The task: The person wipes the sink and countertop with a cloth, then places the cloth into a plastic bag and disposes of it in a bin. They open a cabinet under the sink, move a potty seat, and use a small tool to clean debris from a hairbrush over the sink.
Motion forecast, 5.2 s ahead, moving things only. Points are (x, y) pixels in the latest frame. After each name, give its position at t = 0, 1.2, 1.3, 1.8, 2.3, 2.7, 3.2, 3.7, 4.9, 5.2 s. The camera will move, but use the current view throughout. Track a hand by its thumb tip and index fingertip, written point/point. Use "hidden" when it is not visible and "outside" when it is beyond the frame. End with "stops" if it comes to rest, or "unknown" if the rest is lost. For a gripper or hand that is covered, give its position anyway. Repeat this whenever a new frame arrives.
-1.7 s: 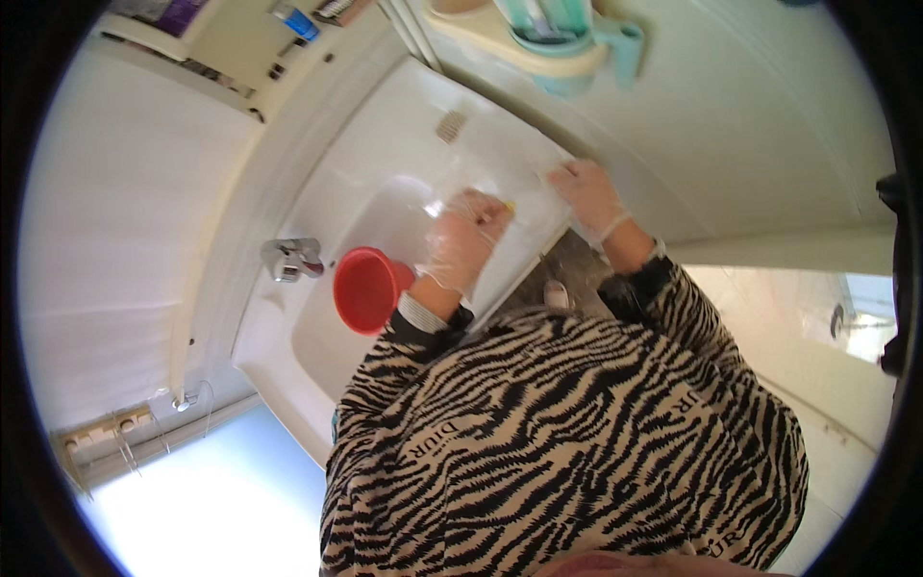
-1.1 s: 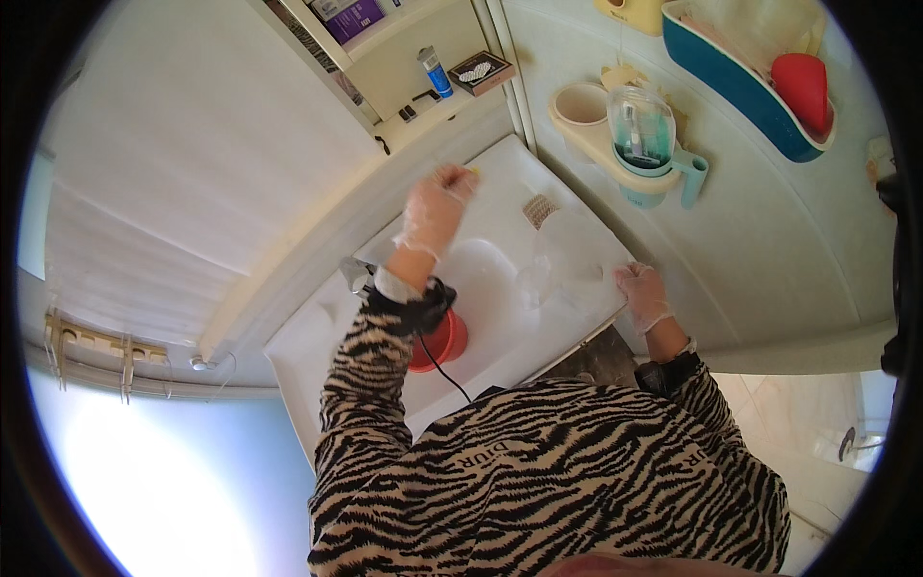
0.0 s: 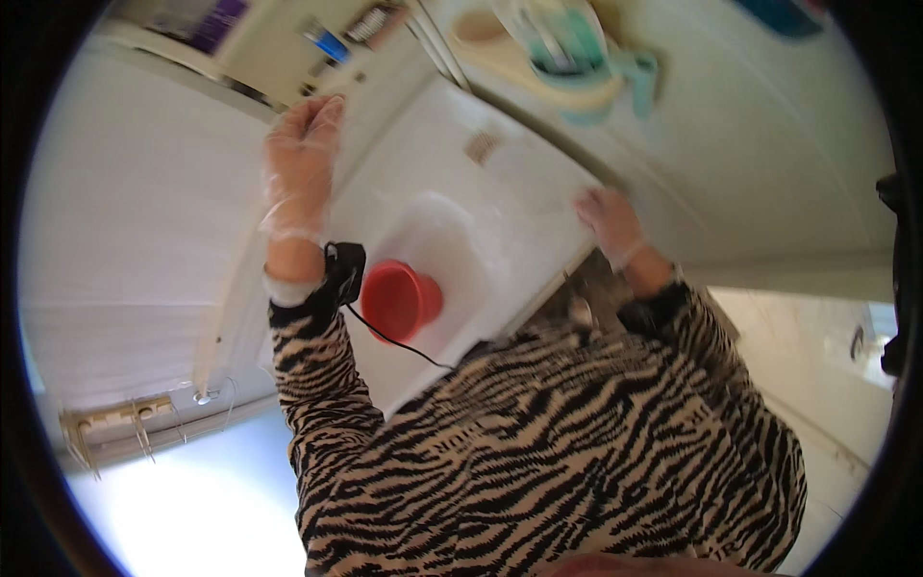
translucent white plastic bag: (528, 193) (536, 202) (539, 197) (544, 188) (544, 185) (544, 186) (544, 183) (564, 191) (541, 197) (538, 199)
white tissues in clear wrapper: hidden hidden hidden hidden hidden hidden hidden (529, 199) (413, 105) outside
left hand: (339, 104)/(339, 107) (536, 229)/(532, 230) (540, 229)/(536, 233) (541, 232)/(542, 224) (538, 226)/(535, 222) (545, 230)/(537, 216) (540, 242)/(537, 236) (507, 212)/(508, 215) (407, 133)/(413, 136) outside
right hand: (575, 207)/(583, 216) (588, 218)/(588, 221) (591, 216)/(591, 221) (591, 209)/(592, 214) (594, 200)/(596, 200) (598, 193)/(603, 193) (599, 193)/(605, 194) (600, 192)/(606, 191) (594, 192)/(597, 194) (589, 195)/(593, 197)

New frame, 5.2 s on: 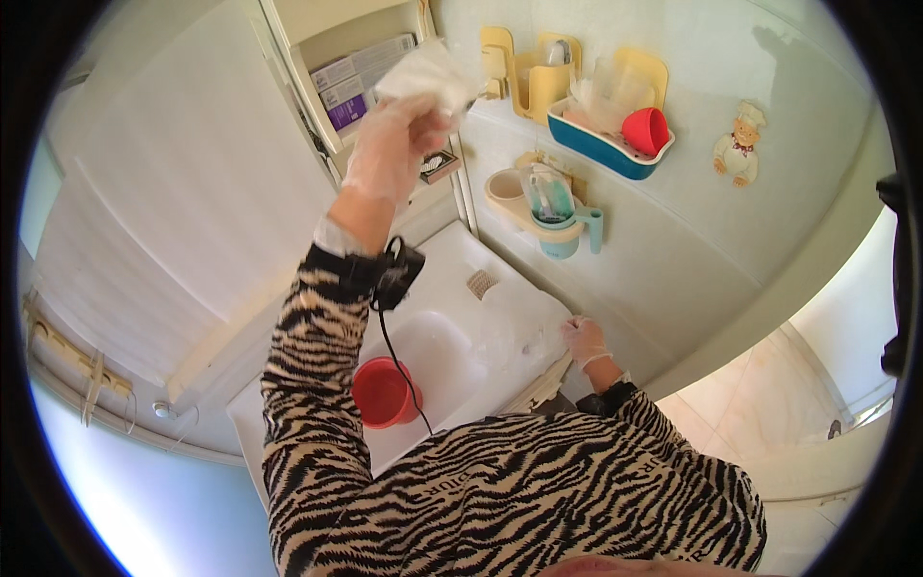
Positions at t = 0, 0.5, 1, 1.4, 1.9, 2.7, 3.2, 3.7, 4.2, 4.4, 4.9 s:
white tissues in clear wrapper: (433, 79) (516, 36) (528, 41) (537, 45) (522, 28) hidden hidden hidden hidden hidden hidden
left hand: (426, 96)/(436, 99) (509, 35)/(497, 40) (512, 29)/(500, 25) (536, 43)/(512, 37) (516, 39)/(495, 45) (448, 95)/(462, 53) (500, 358)/(501, 343) (513, 344)/(519, 336) (527, 347)/(529, 339) (529, 345)/(529, 338) (535, 346)/(531, 341)

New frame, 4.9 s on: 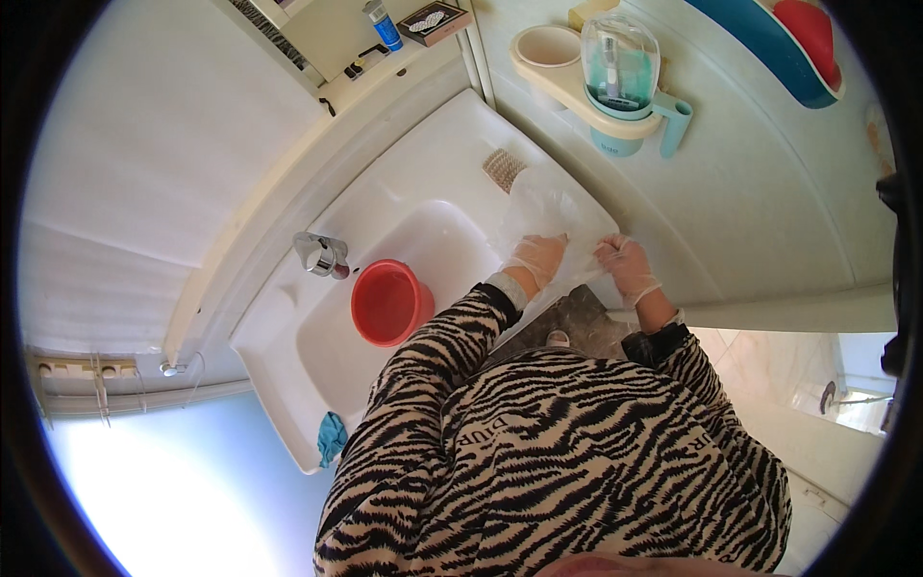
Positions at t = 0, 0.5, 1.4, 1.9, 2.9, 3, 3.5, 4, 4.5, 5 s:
translucent white plastic bag: (548, 216) (553, 215) (541, 233) (544, 231) (568, 217) (581, 214) stops
small yellow-tipped tool: hidden hidden hidden hidden (591, 234) (591, 234) (591, 234) (591, 234) (598, 231) (573, 205)
left hand: (561, 252)/(556, 245) (566, 259)/(559, 259) (351, 65)/(342, 62) (331, 57)/(330, 59) (552, 271)/(544, 226) (555, 264)/(544, 217) (571, 278)/(580, 262) (589, 246)/(591, 233) (606, 235)/(608, 220) (597, 235)/(592, 234)
right hand: (597, 249)/(596, 250) (599, 242)/(601, 243) (596, 249)/(598, 249) (597, 250)/(597, 253) (620, 247)/(619, 251) (628, 240)/(624, 244) (644, 238)/(637, 239) (641, 240)/(626, 236) (645, 249)/(630, 244) (635, 250)/(622, 246)

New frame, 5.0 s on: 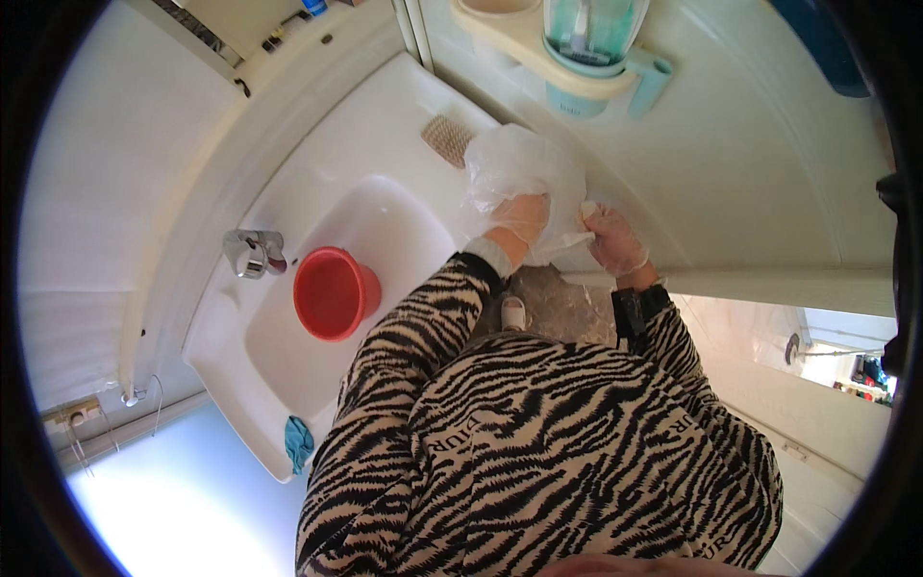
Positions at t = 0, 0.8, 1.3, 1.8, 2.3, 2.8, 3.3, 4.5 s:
translucent white plastic bag: (522, 176) (505, 191) (492, 213) (492, 218) (506, 208) (508, 227) (507, 230) (493, 266)
small yellow-tipped tool: (523, 176) (441, 107) hidden hidden hidden hidden hidden hidden
left hand: (542, 198)/(536, 197) (434, 106)/(431, 107) outside outside (463, 241)/(437, 173) (444, 203)/(441, 200) (431, 193)/(439, 202) (391, 276)/(403, 246)
right hand: (584, 214)/(570, 210) (571, 200)/(566, 202) (550, 218)/(546, 223) (551, 219)/(545, 219) (570, 214)/(562, 218) (580, 209)/(566, 210) (577, 198)/(571, 201) (595, 204)/(575, 188)

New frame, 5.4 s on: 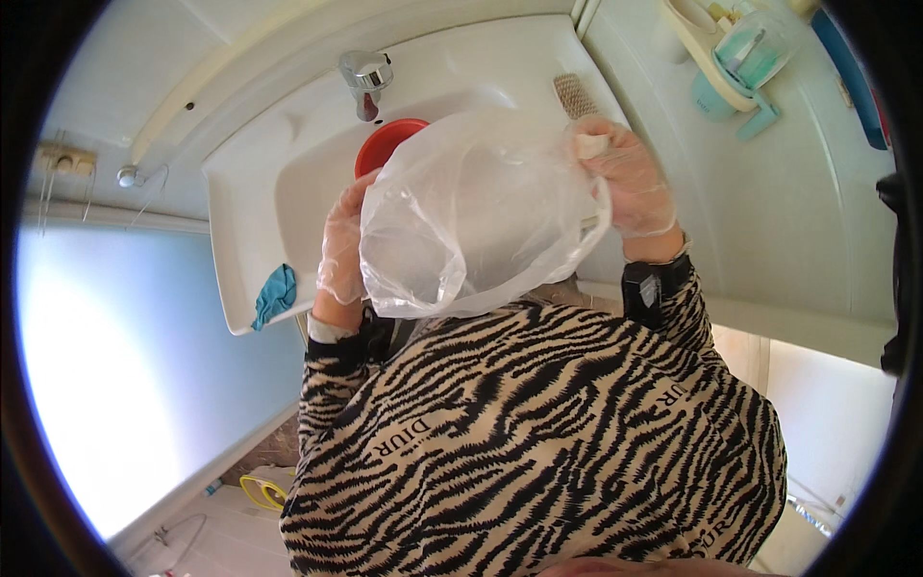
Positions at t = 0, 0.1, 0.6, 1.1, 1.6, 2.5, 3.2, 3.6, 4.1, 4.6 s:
translucent white plastic bag: (482, 213) (475, 215) (486, 225) (469, 241) (452, 252) (421, 240) (423, 221) (448, 203) (434, 231) (433, 220)
left hand: (381, 199)/(386, 176) (377, 211)/(383, 192) (399, 224)/(410, 211) (395, 242)/(398, 229) (399, 259)/(403, 247) (356, 253)/(362, 241) (359, 229)/(367, 220) (376, 206)/(384, 203) (367, 210)/(381, 210) (359, 204)/(372, 192)
right hand: (578, 145)/(568, 139) (558, 141)/(550, 135) (550, 139)/(545, 139) (539, 173)/(535, 174) (529, 179)/(525, 188) (508, 188)/(502, 194) (497, 179)/(492, 184) (515, 174)/(511, 183) (519, 203)/(516, 203) (517, 202)/(512, 202)

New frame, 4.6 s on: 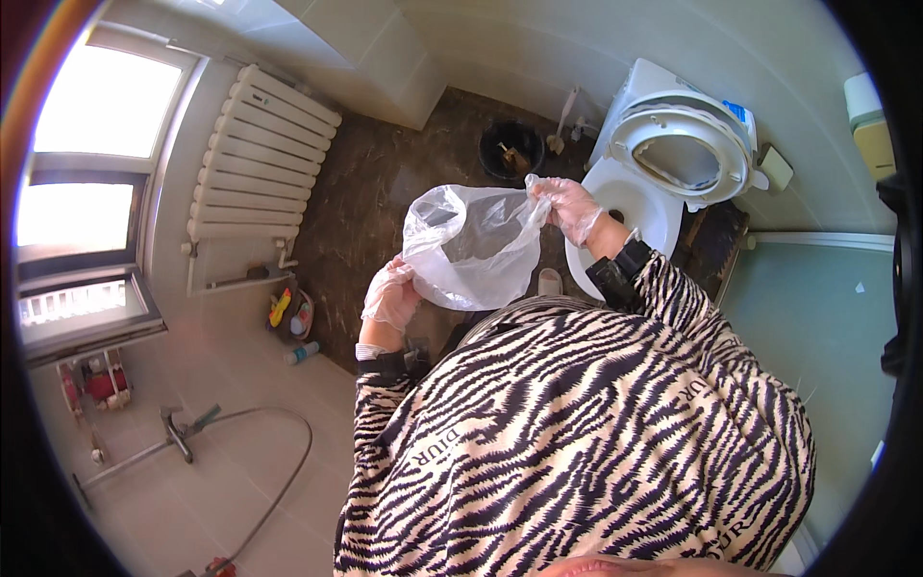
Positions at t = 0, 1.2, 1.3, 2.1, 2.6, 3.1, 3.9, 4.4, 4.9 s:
translucent white plastic bag: (473, 245) (450, 307) (450, 307) (487, 266) (505, 222) (507, 235) (507, 234) (508, 238) (487, 242)
left hand: (407, 266)/(412, 251) (387, 332)/(390, 314) (387, 335)/(390, 317) (445, 288)/(435, 273) (530, 254)/(518, 221) (459, 279)/(451, 265) (463, 239)/(462, 243) (454, 240)/(456, 241) (437, 258)/(437, 251)
right hand: (533, 187)/(529, 190) (533, 224)/(530, 231) (535, 225)/(532, 232) (564, 231)/(568, 227) (530, 246)/(526, 255) (547, 236)/(542, 239) (551, 228)/(551, 237) (546, 232)/(557, 244) (544, 252)/(543, 262)

